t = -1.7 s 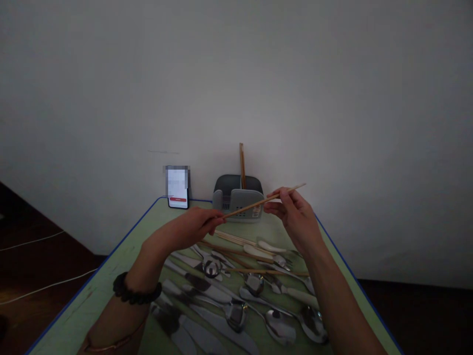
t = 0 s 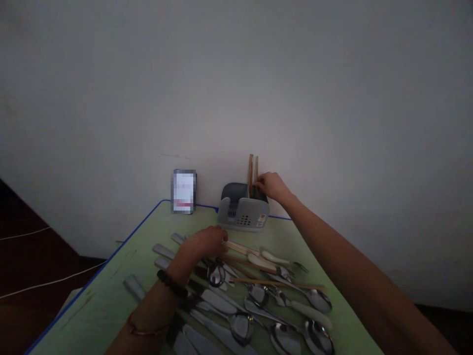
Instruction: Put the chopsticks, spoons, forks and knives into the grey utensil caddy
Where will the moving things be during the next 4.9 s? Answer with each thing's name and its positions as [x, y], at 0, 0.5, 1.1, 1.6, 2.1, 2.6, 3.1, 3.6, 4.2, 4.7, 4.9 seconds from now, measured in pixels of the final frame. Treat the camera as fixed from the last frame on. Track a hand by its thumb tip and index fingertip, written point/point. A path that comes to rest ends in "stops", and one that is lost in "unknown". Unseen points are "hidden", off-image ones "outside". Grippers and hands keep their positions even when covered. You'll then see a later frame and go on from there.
brown wooden chopstick: hidden hidden hidden [246, 260] [256, 237] [246, 251] [246, 228] [248, 229] [249, 233] [260, 226] [258, 227]
left hand: [224, 247]/[226, 242] [224, 249]/[226, 243] [220, 255]/[223, 246] [218, 252]/[221, 252] [237, 232]/[236, 235] [211, 250]/[213, 253] [246, 231]/[246, 233] [250, 232]/[248, 233] [257, 238]/[253, 238] [249, 229]/[246, 227] [249, 229]/[247, 228]
right hand: [256, 183]/[257, 187] [254, 185]/[254, 186] [273, 206]/[270, 198] [254, 268]/[248, 261] [272, 243]/[268, 249] [276, 257]/[271, 257] [279, 232]/[274, 231] [283, 235]/[277, 238] [278, 242]/[272, 241] [298, 229]/[292, 229] [292, 233]/[286, 231]

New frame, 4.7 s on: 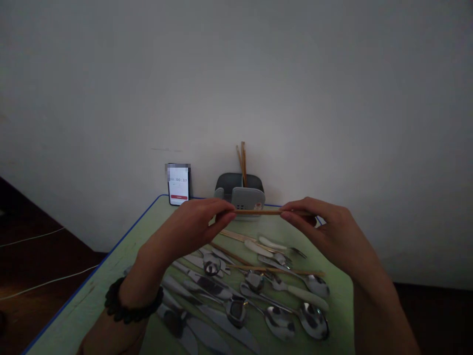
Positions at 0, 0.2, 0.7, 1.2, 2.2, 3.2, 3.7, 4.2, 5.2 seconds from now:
brown wooden chopstick: [245, 211] [244, 213] [247, 208] [258, 211] [277, 221] [288, 228] [289, 228] [276, 207] [279, 197]
left hand: [234, 215]/[234, 214] [234, 215]/[234, 215] [230, 213]/[232, 213] [231, 211]/[231, 209] [228, 210]/[230, 209] [232, 216]/[234, 216] [232, 216]/[233, 217] [230, 207]/[230, 210] [234, 231]/[245, 222]
right hand: [283, 212]/[279, 213] [277, 216]/[273, 215] [294, 207]/[291, 205] [292, 214]/[285, 215] [278, 223]/[273, 228] [270, 226]/[268, 229] [272, 225]/[266, 231] [275, 200]/[266, 206] [291, 190]/[296, 180]

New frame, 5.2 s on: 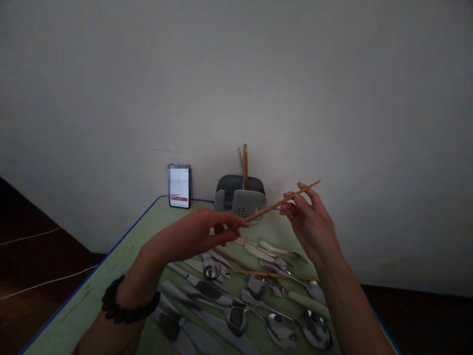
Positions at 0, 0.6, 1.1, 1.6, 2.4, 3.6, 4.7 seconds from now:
brown wooden chopstick: [283, 201] [279, 209] [280, 202] [283, 199] [252, 173] [248, 169] hidden
dark brown wooden chopstick: [231, 257] [231, 257] [231, 257] [231, 257] [231, 257] [242, 265] [230, 239]
left hand: [237, 235]/[248, 226] [232, 256]/[249, 246] [228, 230]/[237, 224] [223, 219]/[222, 224] [228, 226]/[227, 228] [216, 263]/[223, 256] [225, 237]/[225, 239]
right hand: [294, 194]/[299, 184] [295, 194]/[316, 181] [296, 194]/[321, 182] [312, 189]/[342, 178] [251, 171]/[251, 147] [273, 271]/[264, 257] [264, 260]/[257, 252]

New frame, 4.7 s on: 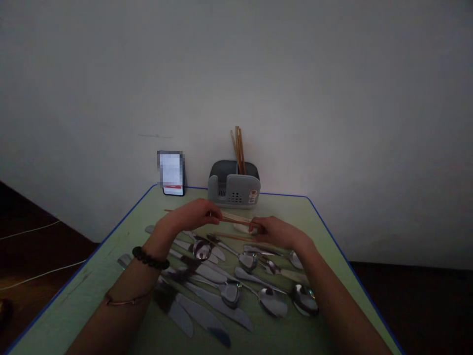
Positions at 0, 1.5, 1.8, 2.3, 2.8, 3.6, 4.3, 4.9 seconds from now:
dark brown wooden chopstick: [222, 220] [240, 244] [237, 241] [253, 211] [264, 209] [263, 212] [288, 199] [275, 192]
left hand: [219, 221]/[220, 222] [202, 237]/[212, 228] [205, 230]/[210, 231] [223, 208]/[225, 208] [239, 209]/[240, 205] [234, 206]/[235, 203] [229, 201]/[225, 202] [229, 207]/[226, 217]
right hand: [258, 240]/[251, 234] [262, 244]/[260, 245] [254, 245]/[255, 244] [282, 217]/[281, 224] [286, 215]/[284, 225] [274, 218]/[268, 226] [278, 199]/[273, 205] [277, 187]/[267, 190]

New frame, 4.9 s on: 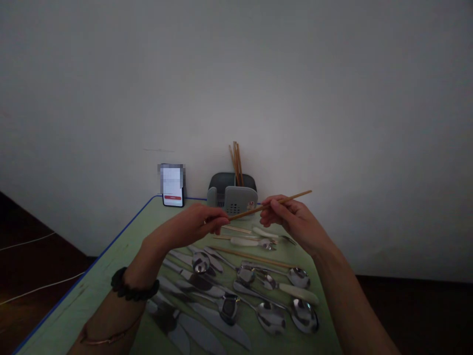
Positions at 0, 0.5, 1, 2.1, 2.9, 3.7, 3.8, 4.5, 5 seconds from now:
dark brown wooden chopstick: [268, 206] [264, 205] [263, 206] [259, 209] [261, 207] [264, 202] [264, 202] [278, 187] [268, 151]
left hand: [227, 220]/[224, 229] [228, 228]/[224, 229] [221, 229]/[222, 232] [214, 232]/[215, 239] [218, 236]/[211, 240] [216, 225]/[212, 232] [215, 225]/[211, 232] [216, 222]/[213, 228] [218, 230]/[217, 232]
right hand: [271, 201]/[263, 204] [279, 195]/[275, 197] [291, 187]/[285, 193] [294, 184]/[285, 193] [286, 187]/[279, 195] [292, 187]/[284, 192] [289, 188]/[282, 192] [304, 182]/[297, 185] [271, 145]/[270, 151]

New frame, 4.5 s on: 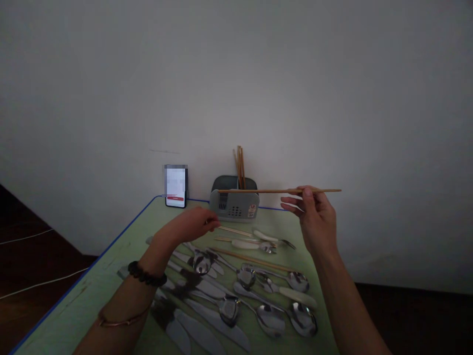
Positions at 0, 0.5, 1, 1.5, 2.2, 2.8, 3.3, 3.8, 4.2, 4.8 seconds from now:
dark brown wooden chopstick: [280, 191] [272, 157] [266, 155] [243, 172] [242, 172] hidden hidden hidden hidden hidden
tan wooden chopstick: [258, 261] [258, 261] [258, 261] [258, 261] [250, 260] [260, 221] [276, 212] [292, 218] [296, 219] [278, 213]
left hand: [218, 224]/[215, 230] [220, 232]/[218, 233] [220, 233]/[219, 233] [218, 237]/[217, 236] [210, 248]/[214, 250] [225, 209]/[226, 210] [248, 205]/[246, 204] [254, 211]/[253, 210] [253, 212]/[251, 212] [239, 193]/[233, 204]
right hand: [306, 187]/[299, 190] [275, 151]/[274, 157] [263, 148]/[263, 155] [241, 177]/[244, 178] [254, 254]/[250, 244] [260, 225]/[261, 234] [271, 216]/[271, 217] [268, 215]/[266, 216] stops

